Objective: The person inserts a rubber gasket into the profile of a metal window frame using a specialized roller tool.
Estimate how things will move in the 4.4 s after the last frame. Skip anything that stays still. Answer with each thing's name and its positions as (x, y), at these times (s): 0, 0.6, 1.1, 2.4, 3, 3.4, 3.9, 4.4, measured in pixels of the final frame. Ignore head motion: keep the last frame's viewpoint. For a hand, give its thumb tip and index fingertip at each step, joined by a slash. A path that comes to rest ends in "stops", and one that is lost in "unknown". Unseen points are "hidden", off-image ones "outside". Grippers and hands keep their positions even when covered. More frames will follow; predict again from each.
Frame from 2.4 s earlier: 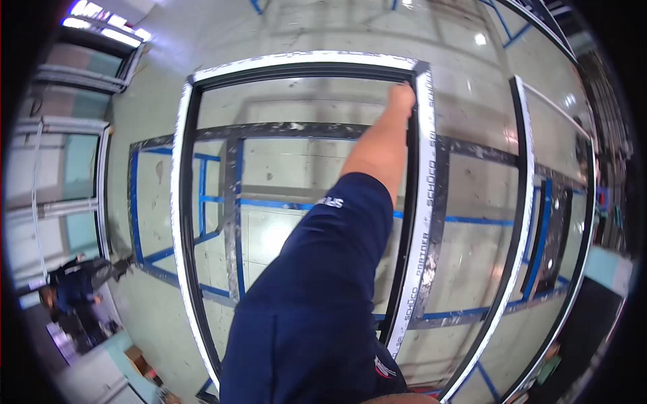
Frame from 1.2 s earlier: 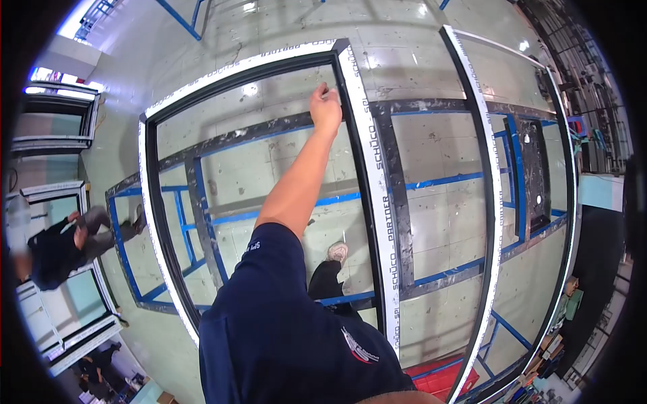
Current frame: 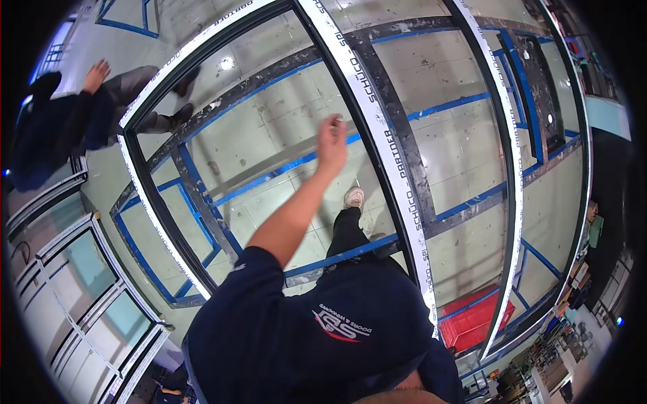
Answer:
black gasket roller tool: hidden (441, 348) (447, 360) (445, 368) (442, 371) (444, 370) (442, 366) (441, 366)
left hand: (342, 123)/(340, 118) (365, 141)/(374, 137) (396, 249)/(393, 236) (421, 319)/(423, 315) (422, 316)/(425, 311) (418, 312)/(420, 306) (422, 313)/(423, 307) (425, 317)/(427, 314)
right hand: (451, 323)/(453, 323) (432, 349)/(431, 348) (438, 366)/(438, 364) (437, 372)/(439, 368) stops

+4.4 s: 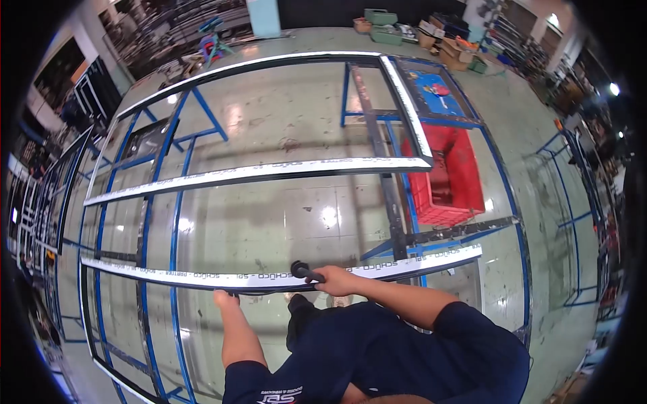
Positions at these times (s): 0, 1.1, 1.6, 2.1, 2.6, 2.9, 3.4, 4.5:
black gasket roller tool: (307, 273) (430, 243) (429, 244) (430, 244) (431, 243) (435, 244) (434, 230) (458, 235)
black rubber gasket strip: (275, 290) (328, 280) (323, 288) (327, 288) (331, 286) (332, 284) (319, 289) (384, 268)
left hand: (217, 282)/(220, 279) (225, 286)/(228, 285) (221, 290)/(228, 287) (228, 289)/(235, 285) (235, 289)/(240, 282) (232, 287)/(236, 288) (223, 300)/(226, 297) (332, 295)/(341, 279)
right hand: (317, 287)/(310, 281) (425, 257)/(427, 257) (424, 257)/(425, 256) (424, 257)/(425, 256) (424, 257)/(425, 256) (429, 258)/(430, 257) (428, 249)/(428, 248) (441, 241)/(445, 236)

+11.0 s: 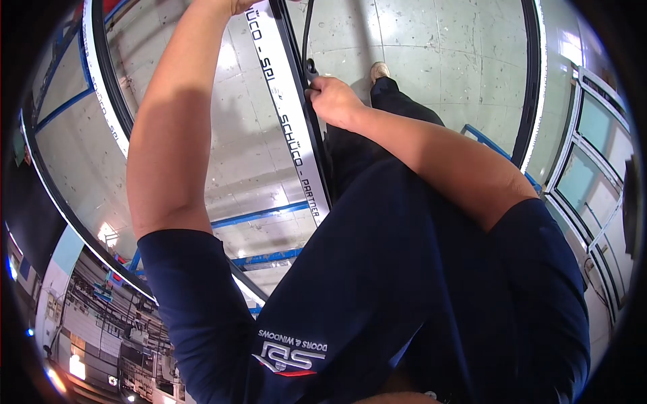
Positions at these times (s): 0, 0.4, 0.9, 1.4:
black gasket roller tool: (311, 75) (308, 68) (303, 54) (298, 40)
black rubber gasket strip: (307, 28) (299, 18) (298, 3) outside
right hand: (309, 91)/(311, 94) (301, 82)/(305, 86) (298, 70)/(300, 71) (291, 55)/(295, 57)

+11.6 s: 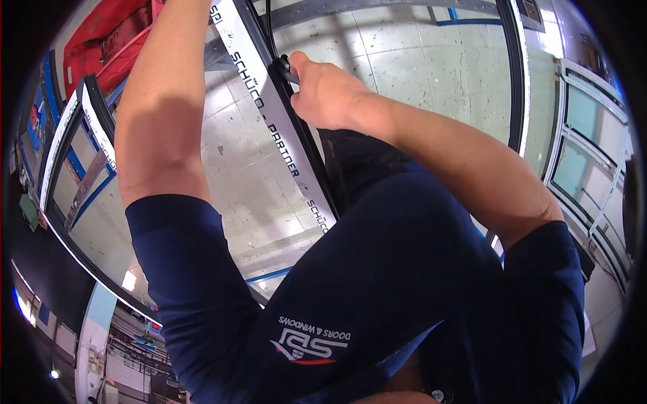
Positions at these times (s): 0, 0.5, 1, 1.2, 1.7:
black gasket roller tool: hidden (298, 73) outside outside outside
black rubber gasket strip: hidden (265, 17) outside stops

